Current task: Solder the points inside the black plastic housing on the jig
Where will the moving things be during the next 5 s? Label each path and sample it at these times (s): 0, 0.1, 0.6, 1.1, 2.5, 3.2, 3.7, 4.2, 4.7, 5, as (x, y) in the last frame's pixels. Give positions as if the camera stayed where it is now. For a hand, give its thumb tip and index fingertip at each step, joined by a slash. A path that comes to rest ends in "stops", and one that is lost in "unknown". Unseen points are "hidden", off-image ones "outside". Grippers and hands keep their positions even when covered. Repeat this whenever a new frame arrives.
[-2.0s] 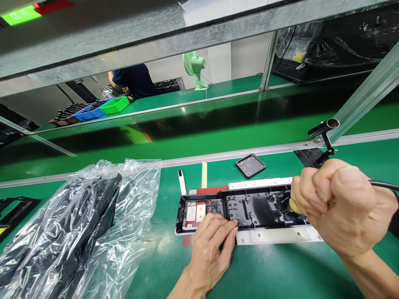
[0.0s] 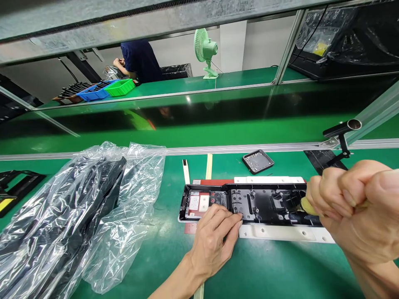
right hand: (354, 167)/(362, 205) (353, 168)/(360, 203) (362, 167)/(362, 203) (382, 173)/(362, 205) (366, 178)/(359, 207) (375, 182)/(358, 207) (370, 177)/(357, 207) outside/(360, 209) outside/(357, 208) outside/(360, 210)

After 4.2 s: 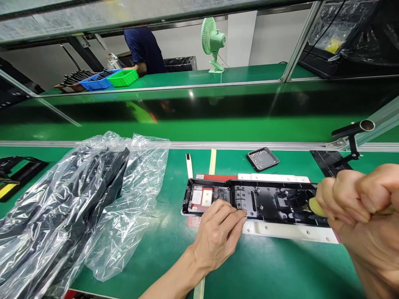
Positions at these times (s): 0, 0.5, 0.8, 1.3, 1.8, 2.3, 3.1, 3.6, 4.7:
left hand: (240, 219)/(250, 213) (241, 220)/(250, 213) (241, 220)/(250, 213) (241, 219)/(250, 214) (248, 223)/(253, 210) (250, 225)/(252, 208) (251, 224)/(253, 209) (251, 223)/(254, 209) (249, 221)/(252, 209)
right hand: outside/(376, 211) outside/(374, 211) outside/(377, 213) outside/(378, 213) outside/(376, 213) outside/(377, 217) outside/(382, 217) outside/(383, 216) outside/(395, 207)

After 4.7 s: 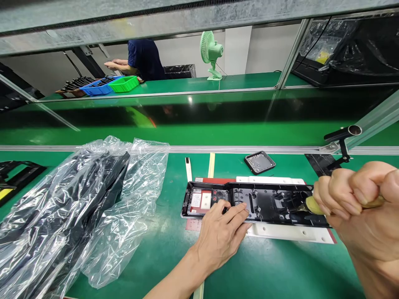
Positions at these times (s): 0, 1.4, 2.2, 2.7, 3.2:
yellow-handled soldering iron: (330, 204) (331, 204) (327, 204) (351, 183) (336, 183)
right hand: (387, 167)/(376, 203) (372, 160)/(371, 199) (357, 171)/(360, 204) outside/(397, 176) (357, 148)/(364, 174)

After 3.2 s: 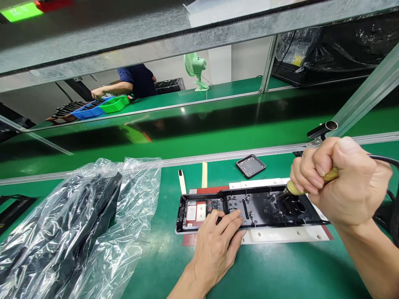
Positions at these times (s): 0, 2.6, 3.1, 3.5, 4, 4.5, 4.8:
yellow-handled soldering iron: (309, 182) hidden (286, 160) (322, 172) (303, 175) (304, 172) (304, 171)

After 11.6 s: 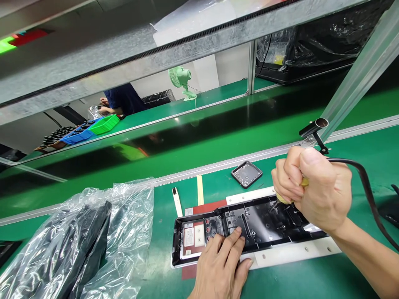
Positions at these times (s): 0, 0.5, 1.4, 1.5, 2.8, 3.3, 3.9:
right hand: (295, 145)/(303, 184) (296, 146)/(304, 184) (298, 148)/(304, 185) (297, 148)/(305, 185) (295, 147)/(301, 183) (289, 151)/(302, 181) (288, 157)/(306, 183)

